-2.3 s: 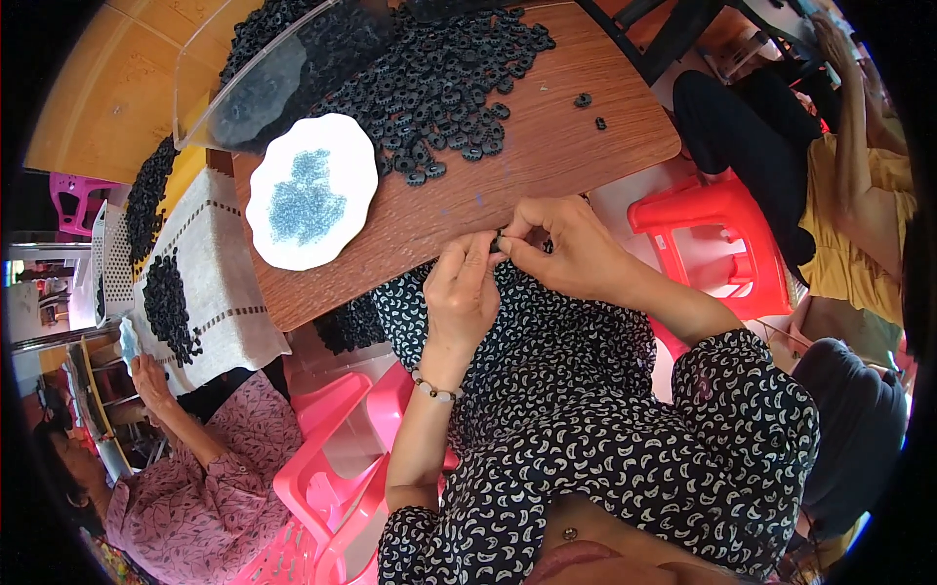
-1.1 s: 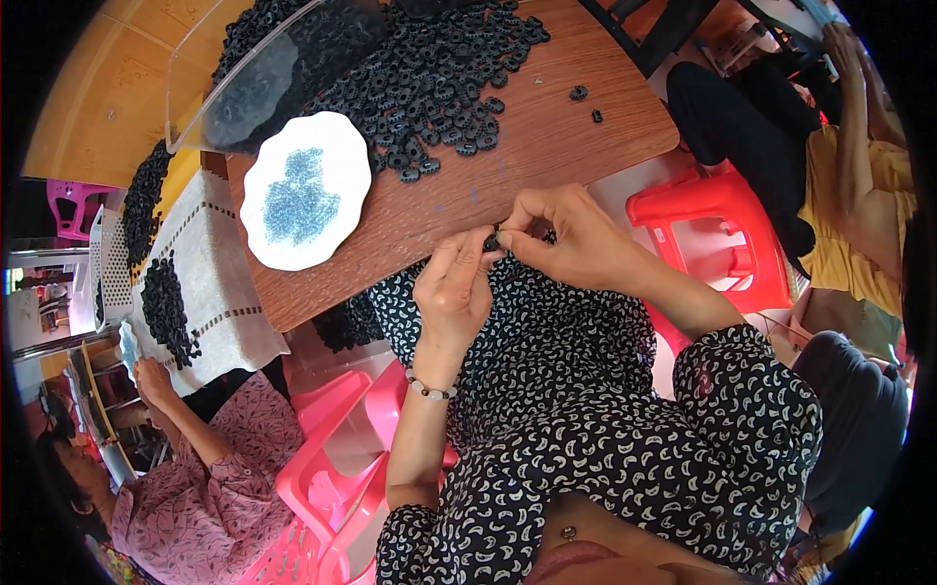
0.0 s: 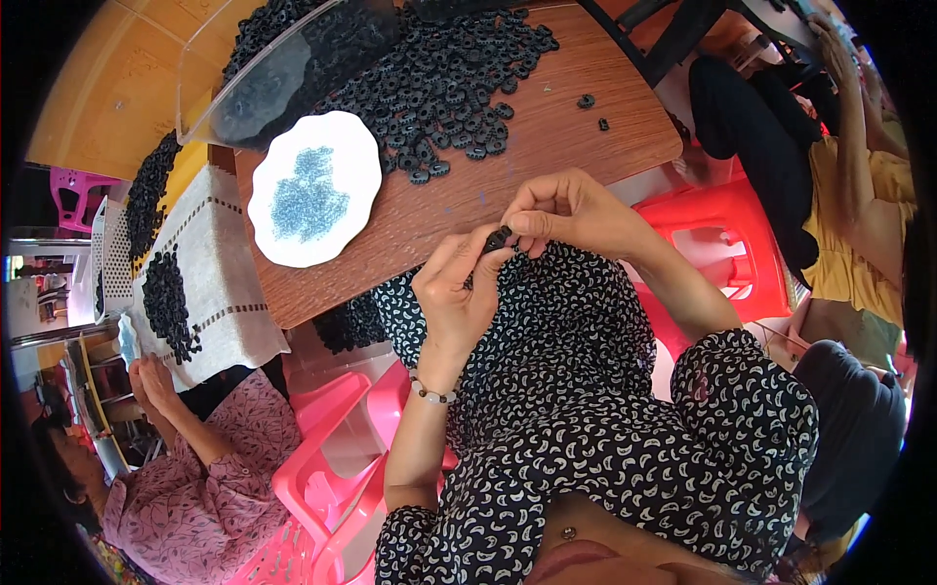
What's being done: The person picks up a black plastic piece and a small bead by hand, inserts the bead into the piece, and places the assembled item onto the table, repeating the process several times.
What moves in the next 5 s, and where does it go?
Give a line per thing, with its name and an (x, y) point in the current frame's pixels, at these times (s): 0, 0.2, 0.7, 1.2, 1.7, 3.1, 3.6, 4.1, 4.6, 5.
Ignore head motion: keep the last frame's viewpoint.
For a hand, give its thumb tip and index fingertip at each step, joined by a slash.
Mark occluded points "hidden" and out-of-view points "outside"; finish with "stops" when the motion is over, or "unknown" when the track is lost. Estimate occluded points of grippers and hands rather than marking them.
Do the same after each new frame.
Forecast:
left hand: (504, 247)/(500, 222) (501, 244)/(496, 221) (515, 258)/(502, 230) (510, 258)/(504, 231) (513, 260)/(497, 234) (489, 238)/(490, 224) (491, 240)/(492, 225) (479, 235)/(480, 221) (470, 230)/(469, 217) (445, 225)/(434, 203)
right hand: (512, 220)/(507, 234) (513, 204)/(505, 230) (515, 211)/(494, 262) (522, 219)/(493, 253) (524, 194)/(492, 252) outside (460, 131)/(452, 118) (448, 167)/(430, 148) (448, 159)/(431, 148) (439, 155)/(431, 149)

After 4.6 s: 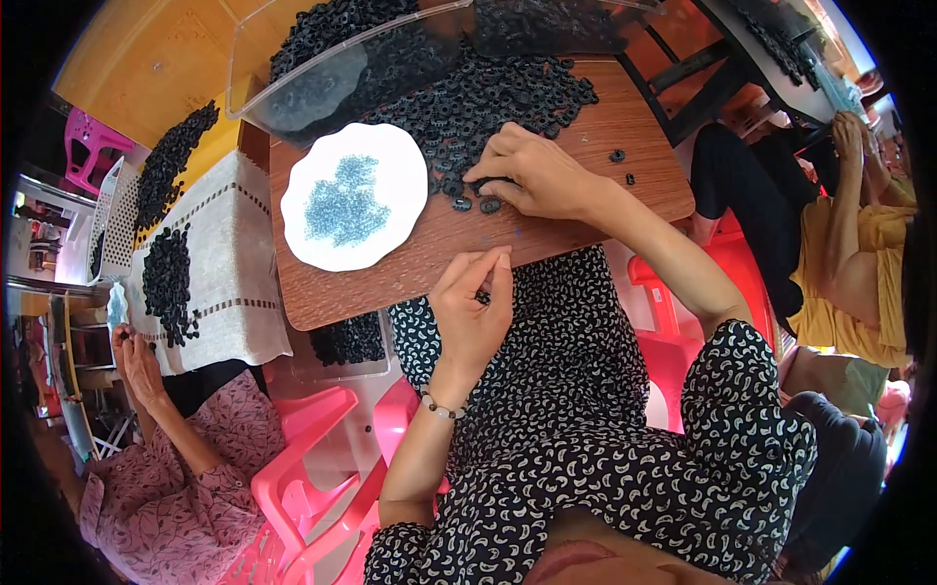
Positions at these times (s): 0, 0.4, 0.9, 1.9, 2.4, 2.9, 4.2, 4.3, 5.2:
black oval plastic piece: hidden (481, 188) (480, 248) (451, 236) (456, 236) (448, 240) (496, 251) stops
left hand: (504, 259)/(505, 246) (481, 251)/(473, 229) (488, 257)/(471, 230) (454, 244)/(452, 222) (465, 244)/(459, 225) (454, 244)/(441, 218) (508, 258)/(495, 229) (507, 257)/(495, 230) (510, 263)/(500, 240)
right hand: (489, 190)/(474, 177) (488, 185)/(479, 178) (490, 247)/(485, 246) (395, 162)/(388, 157) (392, 164)/(391, 159) (409, 178)/(417, 172) (489, 186)/(481, 183) (489, 186)/(479, 183) (528, 246)/(516, 242)

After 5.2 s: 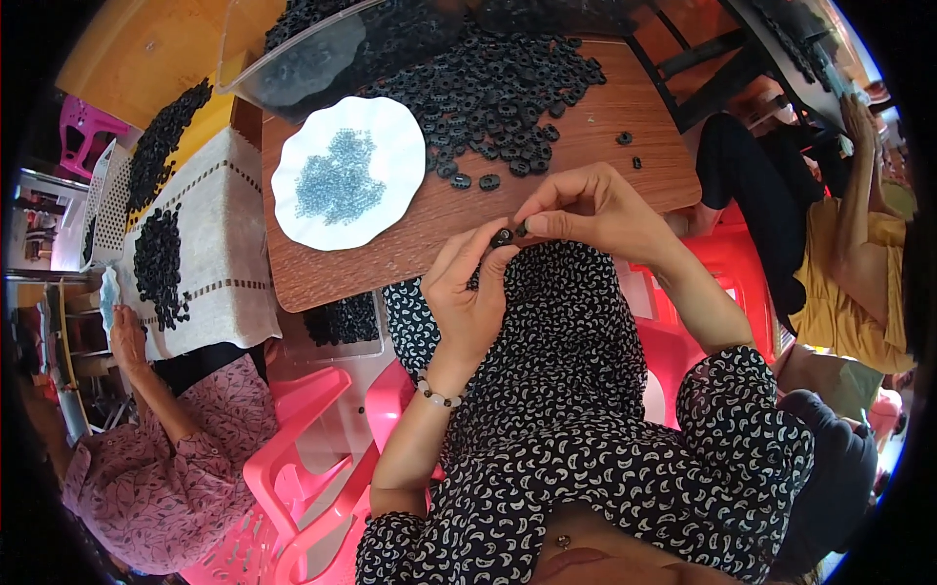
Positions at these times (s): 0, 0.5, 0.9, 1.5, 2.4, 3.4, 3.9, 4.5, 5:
black oval plastic piece: (501, 237) (508, 242) (513, 247) (518, 252) (518, 244) (524, 254) (525, 246) (538, 257) (537, 261)
left hand: (511, 245)/(501, 220) (510, 248)/(506, 222) (509, 252)/(510, 228) (513, 254)/(513, 233) (521, 252)/(514, 222) (519, 257)/(521, 236) (527, 255)/(522, 230) (542, 262)/(536, 236) (537, 267)/(537, 242)
right hand: (531, 227)/(518, 222) (525, 234)/(525, 229) (531, 242)/(538, 234) (533, 251)/(542, 244) (538, 242)/(534, 238) (538, 254)/(551, 247) (547, 232)/(531, 232) (557, 219)/(520, 265) (559, 235)/(514, 261)

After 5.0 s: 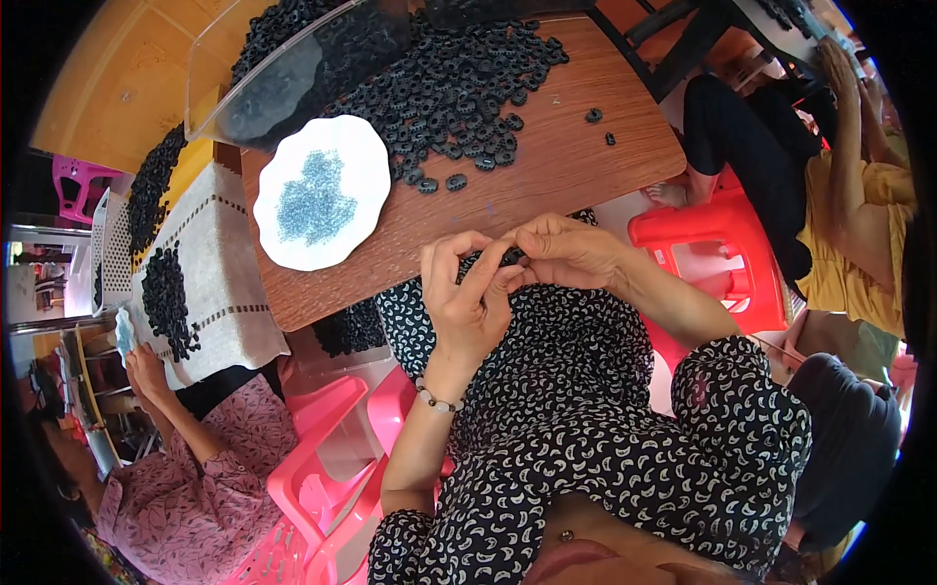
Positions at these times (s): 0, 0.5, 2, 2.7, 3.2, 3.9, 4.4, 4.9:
black oval plastic piece: hidden hidden hidden hidden (457, 153) (458, 198) (459, 237) (452, 235)
left hand: (513, 262)/(508, 238) (514, 266)/(502, 243) (472, 241)/(471, 229) (475, 235)/(481, 246) (472, 236)/(474, 235) (473, 238)/(469, 224) (446, 233)/(462, 220) (434, 235)/(458, 217)
right hand: (529, 228)/(489, 258) (522, 231)/(486, 270) outside (462, 151)/(461, 137) (467, 164)/(466, 146) (489, 246)/(451, 233) (476, 237)/(460, 222) (448, 234)/(442, 217)

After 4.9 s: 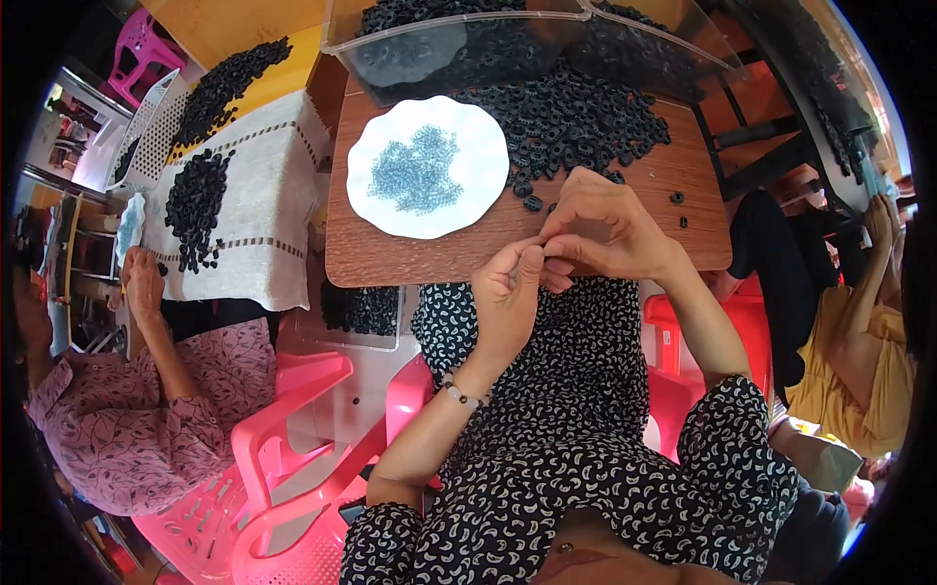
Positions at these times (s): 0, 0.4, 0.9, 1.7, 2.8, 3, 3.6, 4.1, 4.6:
black oval plastic piece: (550, 253) (547, 250) (545, 245) (541, 238) (527, 237) (526, 239) (548, 252) (565, 267) (560, 255)
small silvery bead: hidden hidden hidden hidden (493, 174) (533, 215) hidden hidden hidden
left hand: (538, 247)/(555, 240) (545, 255)/(554, 240) (539, 242)/(553, 225) (548, 247)/(547, 228) (533, 245)/(531, 221) (533, 247)/(530, 222) (556, 261)/(550, 235) (572, 276)/(572, 252) (569, 264)/(568, 239)
right hand: (553, 251)/(554, 234) (530, 212)/(531, 202) (470, 134)/(461, 128) (466, 137)/(461, 129) (502, 183)/(505, 177) (545, 228)/(547, 218) (580, 262)/(585, 248) (582, 272)/(581, 247) (568, 182)/(570, 173)

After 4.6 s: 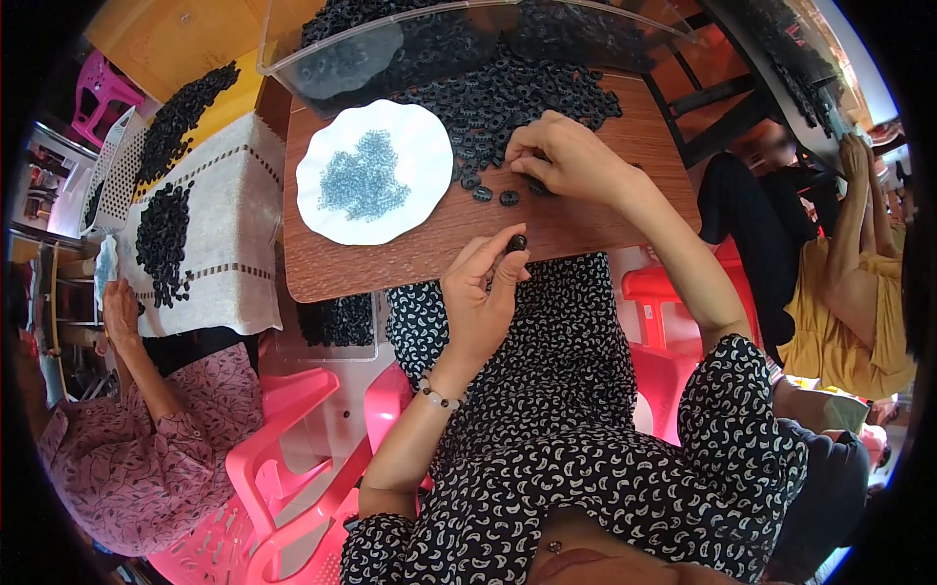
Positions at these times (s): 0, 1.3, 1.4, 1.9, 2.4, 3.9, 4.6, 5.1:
black oval plastic piece: (515, 243) (496, 239) (499, 240) (513, 245) (516, 249) (513, 251) (523, 256) (522, 263)
small black plastic insert: hidden (519, 220) (521, 231) (525, 238) hidden hidden hidden hidden
left hand: (526, 251)/(522, 225) (505, 246)/(497, 219) (509, 249)/(501, 221) (519, 255)/(511, 229) (519, 256)/(510, 232) (521, 257)/(516, 231) (522, 262)/(522, 238) (517, 266)/(519, 245)
right hand: (518, 168)/(519, 159) (529, 224)/(519, 215) (533, 235)/(520, 225) (536, 242)/(526, 234) (537, 250)/(539, 238) (532, 249)/(531, 243) (540, 256)/(557, 249) (538, 263)/(551, 261)

